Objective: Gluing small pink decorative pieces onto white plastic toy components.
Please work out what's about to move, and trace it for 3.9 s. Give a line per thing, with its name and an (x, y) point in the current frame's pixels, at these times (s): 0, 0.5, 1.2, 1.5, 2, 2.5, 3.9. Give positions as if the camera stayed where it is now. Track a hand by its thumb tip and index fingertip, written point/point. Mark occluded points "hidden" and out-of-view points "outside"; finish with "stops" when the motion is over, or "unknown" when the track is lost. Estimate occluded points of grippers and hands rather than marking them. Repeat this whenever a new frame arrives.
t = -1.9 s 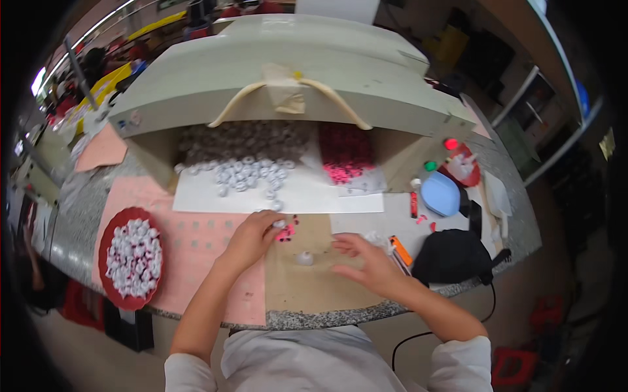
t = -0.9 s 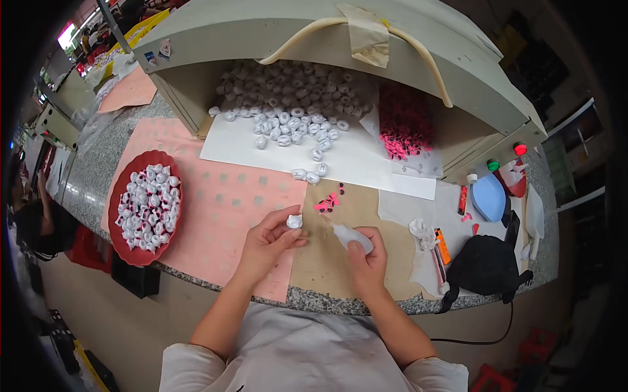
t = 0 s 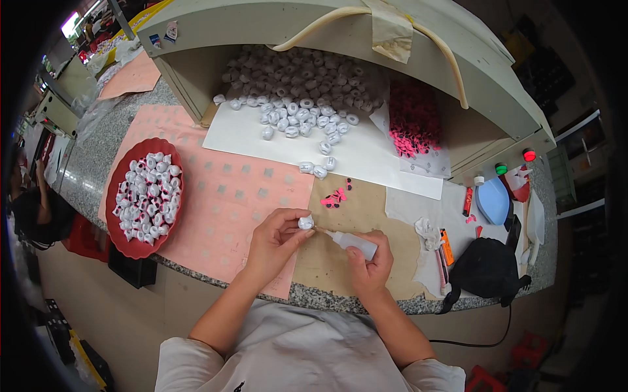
translucent glue bottle: (356, 245) (354, 246) (363, 244) (366, 243) (369, 243) (374, 228) (351, 234)
right hand: (347, 247)/(358, 238) (349, 247)/(355, 239) (356, 245)/(365, 238) (359, 246)/(367, 239) (361, 244)/(371, 239) (360, 224)/(371, 216) (324, 242)/(329, 240)

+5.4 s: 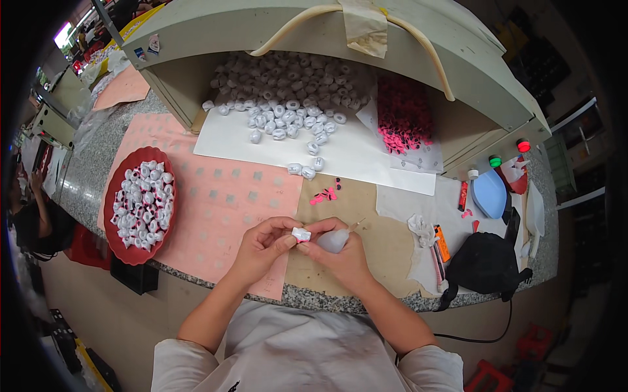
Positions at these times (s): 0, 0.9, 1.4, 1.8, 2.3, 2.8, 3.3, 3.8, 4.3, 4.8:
white plastic toy head: (301, 234) (304, 229) (295, 233) (291, 231) (194, 235) (226, 255) (284, 267) (298, 258) (310, 242) (313, 251)
translucent glue bottle: (334, 239) (432, 244) (325, 246) (320, 242) (415, 264) (373, 256) (322, 273) (384, 251) (512, 226) (489, 214)
pink miniature sunglasses: (302, 242) hidden hidden hidden hidden (224, 253) (287, 270) (299, 262) (311, 241) (313, 254)
crumpled white tissue: (421, 230) (418, 226) (294, 219) (290, 217) (421, 212) (432, 211) stops
left hand: (292, 238)/(297, 225) (296, 233)/(303, 213) (294, 237)/(297, 220) (291, 236)/(294, 219) (201, 245)/(188, 226) (228, 261)/(214, 251) (292, 281)/(272, 262) (298, 268)/(295, 251) (312, 250)/(315, 228) (311, 260)/(317, 233)
right hand: (303, 246)/(308, 230) (426, 244)/(431, 230) (309, 242)/(312, 231) (305, 241)/(304, 230) (397, 250)/(403, 237) (342, 245)/(340, 235) (297, 276)/(291, 260) (370, 240)/(372, 229) (506, 218)/(507, 218) (482, 222)/(490, 212)

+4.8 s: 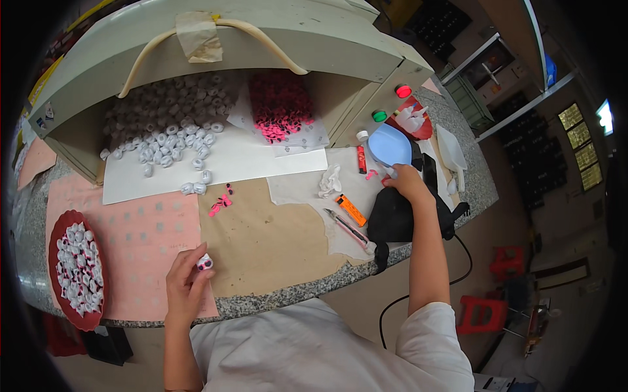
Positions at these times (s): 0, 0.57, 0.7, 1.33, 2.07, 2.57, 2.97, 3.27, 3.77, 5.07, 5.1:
white plastic toy head: (204, 263) (192, 255) (194, 257) (188, 264) (188, 267) (188, 269) (187, 270) (188, 269) (185, 266) (205, 255) (202, 257)
translucent glue bottle: (391, 172) (298, 224) (267, 240) (243, 246) (244, 247) (245, 247) (243, 248) (245, 244) (272, 251) (286, 231) (281, 228)
pink miniature sunglasses: (205, 266) (194, 259) (194, 259) (188, 267) (189, 269) (189, 271) (189, 272) (189, 271) (186, 269) (206, 257) (203, 258)
small red scrap: (385, 181) (263, 230) (229, 251) (200, 259) hidden hidden hidden (200, 260) (226, 271) hidden hidden
left hand: (206, 272)/(202, 245) (197, 266)/(193, 245) (198, 269)/(194, 247) (192, 274)/(190, 255) (192, 274)/(189, 258) (192, 276)/(190, 261) (192, 276)/(190, 261) (192, 276)/(189, 261) (189, 276)/(185, 259) (209, 264)/(201, 250) (207, 265)/(199, 251)
right hand: (386, 182)/(392, 170) (260, 232)/(261, 226) (224, 253)/(225, 249) (196, 266)/(197, 260) (195, 266)/(197, 261) (194, 268)/(196, 264) (194, 269)/(196, 264) (195, 269)/(196, 264) (221, 275)/(219, 266) (271, 255)/(283, 231) (273, 256)/(289, 230)

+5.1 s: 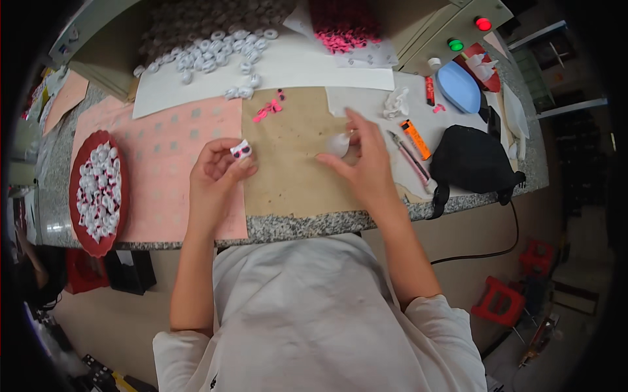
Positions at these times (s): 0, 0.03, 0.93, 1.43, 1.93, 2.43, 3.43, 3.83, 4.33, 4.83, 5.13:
white plastic toy head: (241, 150) (237, 152) (166, 242) (185, 198) (231, 143) (344, 105) (348, 90) (349, 85) (350, 79) (341, 86) (340, 82)
pink miniature sunglasses: (242, 152) (238, 154) (167, 244) (185, 199) (228, 145) (340, 105) hidden hidden hidden hidden hidden
light blue plastic dish: (458, 87) (458, 87) (458, 87) (458, 87) (458, 87) (458, 87) (458, 87) (458, 87) (458, 83) (508, 102) (504, 107)
left hand: (245, 161)/(237, 144) (243, 162)/(235, 146) (173, 256)/(160, 219) (188, 214)/(182, 177) (224, 152)/(225, 123) (341, 105)/(332, 90) (355, 94)/(337, 80) (349, 87)/(338, 78) (353, 82)/(342, 74) (345, 87)/(333, 79) (343, 85)/(333, 76)
right hand: (328, 154)/(347, 125) (331, 156)/(354, 125) (257, 246)/(252, 228) (253, 244)/(247, 228) (343, 311)/(346, 295) (407, 156)/(404, 122) (521, 138)/(524, 117) (555, 113)/(555, 107) (508, 97)/(503, 86) (537, 110)/(537, 105) (532, 112)/(531, 108)

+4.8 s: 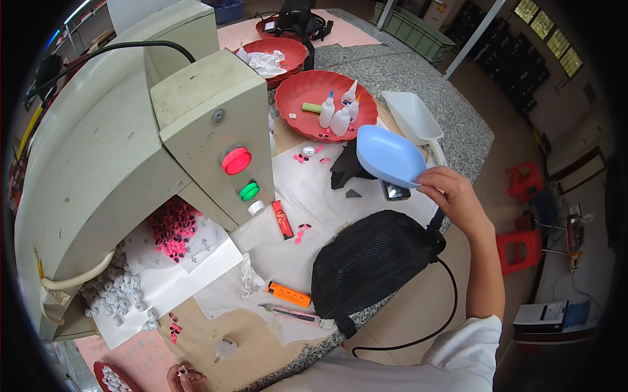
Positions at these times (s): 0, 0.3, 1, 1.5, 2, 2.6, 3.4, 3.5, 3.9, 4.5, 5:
white plastic toy head: (182, 371) (180, 370) (181, 369) hidden hidden hidden (176, 377) (171, 387) outside outside outside
pink miniature sunglasses: hidden hidden hidden hidden hidden hidden (177, 379) (172, 389) outside outside outside
light blue plastic dish: (391, 157) (388, 169) (312, 184) (317, 190) stops
black cloth: (346, 166) (346, 166) (346, 166) (359, 156) (388, 138) (372, 160) (368, 169) stops
small gray and red sandpaper piece: (352, 194) (352, 194) (352, 194) (352, 194) (352, 194) (352, 194) (355, 201) (356, 209) (368, 283) outside (138, 391)
left hand: (184, 376)/(176, 366) (182, 377)/(174, 366) (183, 374)/(175, 363) (191, 377)/(184, 365) (201, 376)/(191, 364) (190, 378)/(182, 365) (179, 380)/(168, 370) (176, 388)/(165, 378) outside outside outside
right hand: (425, 190)/(422, 181) (416, 199)/(414, 192) (351, 212)/(344, 204) (379, 165)/(376, 151) (412, 126)/(404, 124) (382, 141)/(381, 148) (342, 225)/(342, 213) (337, 223)/(338, 216) outside outside (267, 327)/(278, 306)

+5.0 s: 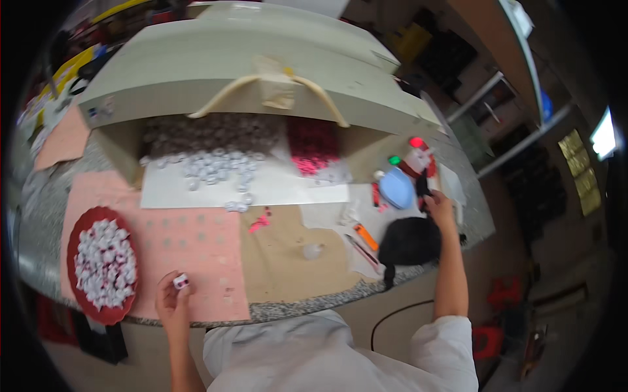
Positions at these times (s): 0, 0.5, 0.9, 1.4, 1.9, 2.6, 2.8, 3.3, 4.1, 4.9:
white plastic toy head: (181, 281) (131, 316) (109, 310) (101, 303) (157, 287) (292, 294) (288, 290) (270, 286) (263, 289) (261, 290)
pink miniature sunglasses: (182, 284) (132, 318) (139, 310) (148, 299) (158, 288) (292, 297) (289, 292) (271, 289) (264, 290) (262, 290)
small gray and red sandpaper piece: (110, 267) (60, 234) (41, 216) (71, 256) (169, 327) (299, 288) (298, 284) (287, 283) (271, 287) (267, 287)
left hand: (185, 288)/(177, 272) (135, 325)/(128, 308) (111, 315)/(106, 300) (102, 309)/(99, 293) (160, 295)/(152, 278) (295, 302)/(288, 288) (292, 296)/(284, 283) (270, 294)/(266, 280) (266, 295)/(263, 282) (264, 294)/(262, 285)
right hand: (427, 198)/(429, 195) (40, 284)/(38, 278) (42, 214)/(42, 209) (28, 223)/(29, 220) (174, 330)/(167, 321) (307, 290)/(305, 282) (307, 291)/(307, 281) (292, 287)/(289, 280) (276, 289)/(273, 284) (271, 290)/(269, 286)

